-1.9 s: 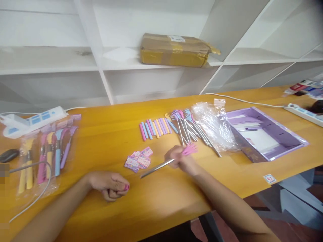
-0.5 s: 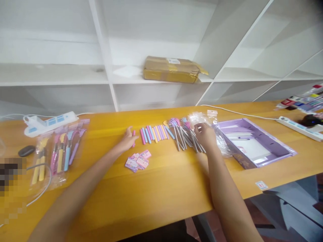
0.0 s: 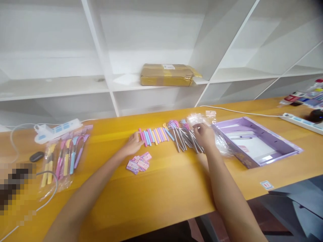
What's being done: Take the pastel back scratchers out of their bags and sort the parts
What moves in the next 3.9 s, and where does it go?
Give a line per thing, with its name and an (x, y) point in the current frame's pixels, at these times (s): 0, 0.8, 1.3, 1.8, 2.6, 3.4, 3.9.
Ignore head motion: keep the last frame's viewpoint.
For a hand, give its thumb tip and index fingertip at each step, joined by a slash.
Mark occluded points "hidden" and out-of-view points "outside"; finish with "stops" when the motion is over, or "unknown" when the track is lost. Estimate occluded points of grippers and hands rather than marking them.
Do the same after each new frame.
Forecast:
purple scratcher claw with metal shaft: (85, 141) (85, 141) hidden hidden (130, 191) (129, 192) (121, 213)
purple handle grip: (78, 159) (78, 159) (77, 161) (86, 176) (110, 217) (107, 219) (93, 231)
clear plastic bag: (82, 149) (82, 149) (79, 149) (96, 158) (121, 197) (118, 195) (112, 208)
pink paper label: (88, 128) (88, 128) (85, 128) (124, 137) (141, 161) (140, 164) (141, 160)
left hand: (144, 140)/(141, 134) (92, 139)/(81, 133) (85, 137)/(81, 137) (114, 146)/(111, 146) (137, 175)/(137, 168) (134, 176)/(142, 162) (129, 196)/(138, 189)
right hand: (195, 128)/(193, 129) (185, 131)/(183, 132) (183, 131)/(183, 133) (171, 134)/(169, 135) (142, 168)/(141, 158) (145, 161)/(142, 159) (146, 151)/(147, 155)

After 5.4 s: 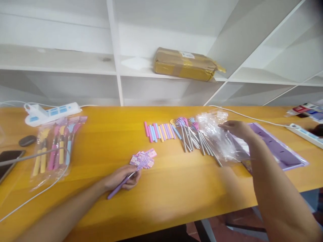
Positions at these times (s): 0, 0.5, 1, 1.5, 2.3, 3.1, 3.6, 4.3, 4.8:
purple scratcher claw with metal shaft: (138, 168) (140, 167) (162, 166) (163, 169) (167, 182) (166, 165) (187, 139) (203, 136) (201, 135)
purple handle grip: (118, 188) (119, 188) (142, 179) (140, 180) (141, 184) (126, 162) (114, 144) stops
left hand: (139, 166)/(137, 181) (139, 181)/(139, 178) (146, 187)/(142, 192) (147, 182)/(142, 189) (147, 185)/(140, 193) (130, 164)/(123, 167) (117, 144)/(118, 145) stops
right hand: (218, 122)/(229, 126) (148, 179)/(156, 179) (155, 166)/(161, 173) (146, 175)/(159, 178) (150, 178)/(161, 184) (164, 156)/(172, 165) (192, 128)/(188, 139) (205, 131)/(206, 131) (202, 130)/(203, 131)

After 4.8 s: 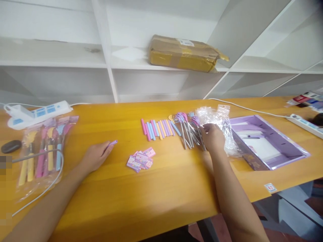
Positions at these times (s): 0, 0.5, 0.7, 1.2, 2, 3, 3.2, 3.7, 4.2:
purple scratcher claw with metal shaft: (201, 131) (190, 129) (184, 129) (183, 130) stops
purple handle grip: (110, 145) (120, 141) (129, 146) (119, 137) (142, 130) stops
blue scratcher claw with metal shaft: (60, 134) (60, 134) (60, 134) (60, 134) hidden (118, 176) (121, 175) stops
blue handle grip: (59, 157) (59, 157) (59, 157) (59, 157) (59, 157) (97, 203) (97, 205) stops
clear plastic bag: (60, 145) (60, 145) (60, 145) (60, 145) (57, 151) (111, 190) stops
left hand: (112, 146)/(114, 146) (113, 149)/(114, 133) (118, 152)/(124, 146) (122, 146)/(127, 144) (69, 124)/(56, 124) (134, 164)/(132, 159) (136, 167)/(136, 160) (136, 170)/(137, 165) (136, 170)/(137, 165)
right hand: (202, 126)/(203, 127) (192, 128)/(190, 129) (190, 129)/(188, 130) (185, 130)/(184, 132) (184, 132)/(182, 132) (139, 164)/(144, 154) (138, 163)/(142, 156) (139, 165)/(136, 160) (144, 157)/(142, 155)

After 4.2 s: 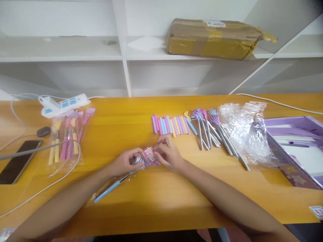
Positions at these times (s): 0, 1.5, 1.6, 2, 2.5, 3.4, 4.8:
blue scratcher claw with metal shaft: (133, 168) (153, 158) (151, 159) (150, 153) (150, 150) (158, 155) (199, 161)
blue handle grip: (107, 192) (135, 171) (135, 170) (134, 168) (135, 165) (140, 167) (144, 179)
clear plastic bag: (122, 179) (188, 138) (187, 137) (312, 79) outside (268, 128) (268, 128)
left hand: (146, 164)/(147, 159) (134, 180)/(142, 180) (135, 180)/(142, 180) (138, 178)/(138, 180) (138, 174)/(140, 177) (143, 167)/(141, 173) (144, 179)/(136, 184)
right hand: (155, 152)/(153, 150) (172, 144)/(172, 147) (166, 149)/(168, 148) (283, 86)/(268, 89) outside (150, 172)/(149, 175) (191, 161)/(218, 162)

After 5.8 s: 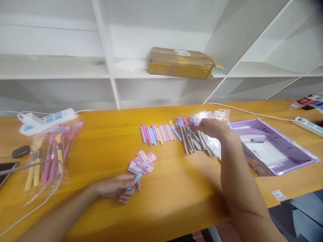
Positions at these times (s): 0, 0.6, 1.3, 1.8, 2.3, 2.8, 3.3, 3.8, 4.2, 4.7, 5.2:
blue scratcher claw with metal shaft: (198, 132) (200, 140) stops
blue handle grip: (132, 184) (134, 187) (141, 137) stops
pink back scratcher: (67, 148) (67, 148) (67, 148) (67, 148) (80, 152) (119, 197) (116, 196) stops
clear plastic bag: (67, 150) (67, 150) (67, 150) (67, 150) (80, 152) (117, 200) (114, 198) stops
pink paper label: (78, 126) (78, 126) (78, 126) (78, 126) (96, 120) (144, 158) (141, 158) (142, 157) (138, 157) (140, 159) (141, 159)
left hand: (135, 182)/(136, 190) (134, 192)/(143, 181) (140, 139)/(138, 137) unknown
right hand: (192, 127)/(199, 130) (139, 181)/(133, 184) (131, 234)/(139, 224) (134, 216)/(138, 211) (138, 191)/(135, 194) (143, 159)/(143, 154) (147, 157)/(144, 155) (155, 144)/(153, 147) (143, 165)/(142, 164) (146, 158)/(142, 158) (144, 157)/(144, 156)

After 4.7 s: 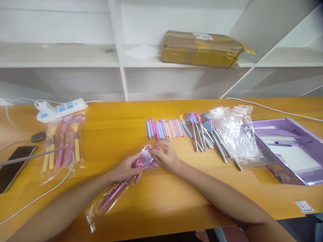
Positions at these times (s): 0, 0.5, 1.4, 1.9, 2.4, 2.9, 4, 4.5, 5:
pink back scratcher: (121, 185) (122, 184) (122, 184) (122, 182) (121, 180) (132, 171) (145, 160) (151, 161) (152, 158)
clear plastic bag: (118, 188) (119, 186) (119, 186) (119, 185) (124, 177) (138, 162) (234, 124) (243, 130) (243, 130)
left hand: (146, 168)/(149, 159) (147, 168)/(149, 161) (145, 167)/(148, 162) (145, 165)/(147, 160) (141, 167)/(145, 163) (141, 172)/(147, 168) (143, 165)/(147, 172) (145, 167)/(146, 176) (144, 165)/(137, 173)
right hand: (153, 151)/(149, 152) (151, 150)/(151, 150) (153, 148)/(152, 149) (153, 141)/(153, 144) (152, 152)/(148, 150) (158, 137)/(159, 140) (242, 113)/(237, 116) (156, 165)/(156, 170) (139, 158)/(146, 168)

